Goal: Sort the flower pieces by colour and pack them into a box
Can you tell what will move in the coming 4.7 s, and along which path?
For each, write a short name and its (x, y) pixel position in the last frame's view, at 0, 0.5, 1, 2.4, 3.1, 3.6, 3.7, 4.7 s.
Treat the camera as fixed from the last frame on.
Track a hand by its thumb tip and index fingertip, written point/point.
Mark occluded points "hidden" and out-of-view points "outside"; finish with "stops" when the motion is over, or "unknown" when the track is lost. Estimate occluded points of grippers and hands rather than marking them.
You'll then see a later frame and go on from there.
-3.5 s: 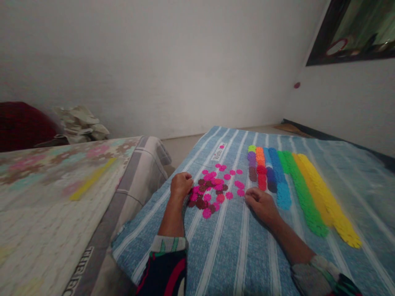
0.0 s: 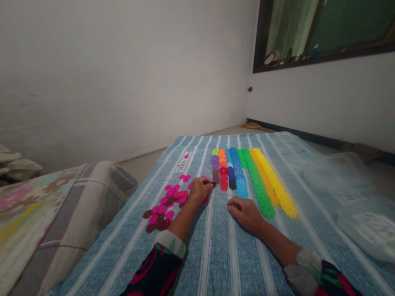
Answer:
brown flower piece: hidden hidden hidden hidden (175, 204) (175, 204) (175, 204) (213, 210)
left hand: (212, 185)/(213, 186) (214, 182)/(217, 181) (212, 183)/(215, 180) (172, 206)/(176, 202) (178, 205)/(176, 203) (178, 203)/(178, 203) (178, 203)/(178, 203) (210, 210)/(211, 219)

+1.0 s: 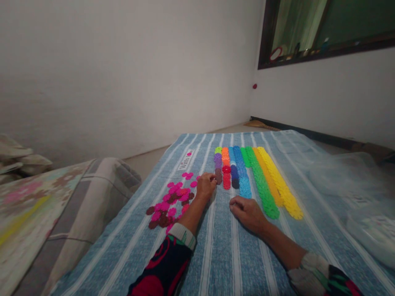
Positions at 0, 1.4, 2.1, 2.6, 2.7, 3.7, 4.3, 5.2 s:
brown flower piece: hidden hidden (177, 201) (177, 201) (178, 201) (215, 209) (223, 210) (220, 182)
left hand: (214, 182)/(217, 179) (174, 203)/(178, 200) (180, 202)/(179, 200) (180, 201)/(180, 200) (180, 200)/(180, 200) (213, 208)/(213, 217) (224, 213)/(226, 213) (218, 181)/(220, 183)

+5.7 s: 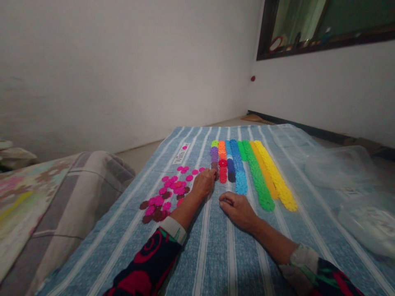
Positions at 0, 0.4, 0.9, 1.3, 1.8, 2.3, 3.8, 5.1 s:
brown flower piece: (186, 190) (186, 190) (186, 190) (186, 190) (186, 190) (186, 192) (187, 190) (218, 203)
left hand: (214, 175)/(215, 176) (205, 179)/(207, 177) (177, 197)/(178, 202) (182, 199)/(180, 203) (182, 199)/(185, 199) (183, 199)/(189, 190) (188, 194)/(189, 191) (217, 207)/(217, 206)

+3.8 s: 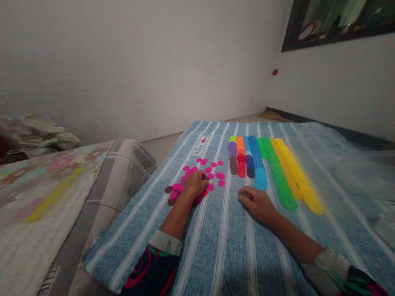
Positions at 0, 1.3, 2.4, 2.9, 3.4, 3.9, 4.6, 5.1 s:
brown flower piece: (206, 178) (238, 193) (235, 170) (234, 171) stops
brown flower piece: (169, 189) (169, 189) (169, 189) (169, 189) (169, 189) (168, 192) (173, 192) (182, 187)
left hand: (206, 182)/(207, 180) (237, 197)/(237, 196) (230, 171)/(235, 171) (231, 174)/(232, 172) (196, 175)/(197, 178) (170, 191)/(169, 193) (175, 190)/(172, 192) (184, 186)/(182, 189)

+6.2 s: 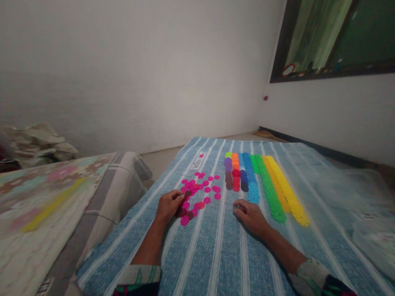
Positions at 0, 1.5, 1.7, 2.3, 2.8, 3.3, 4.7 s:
brown flower piece: (185, 196) (186, 196) (184, 195) (187, 191) (188, 193) (190, 194) (227, 195)
left hand: (185, 196)/(185, 197) (186, 197)/(187, 196) (184, 196)/(185, 195) (188, 192)/(190, 193) (191, 194)/(191, 197) (190, 195)/(191, 194) (224, 195)/(225, 198)

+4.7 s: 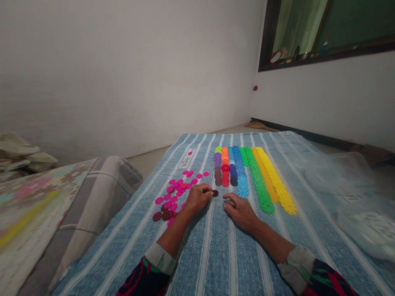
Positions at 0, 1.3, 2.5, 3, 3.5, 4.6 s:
brown flower piece: (215, 193) (218, 185) stops
left hand: (212, 193)/(214, 196) (165, 196)/(166, 198) (161, 225)/(158, 223) (167, 214)/(168, 215) unknown
right hand: (225, 205)/(222, 202) (225, 208)/(223, 207) stops

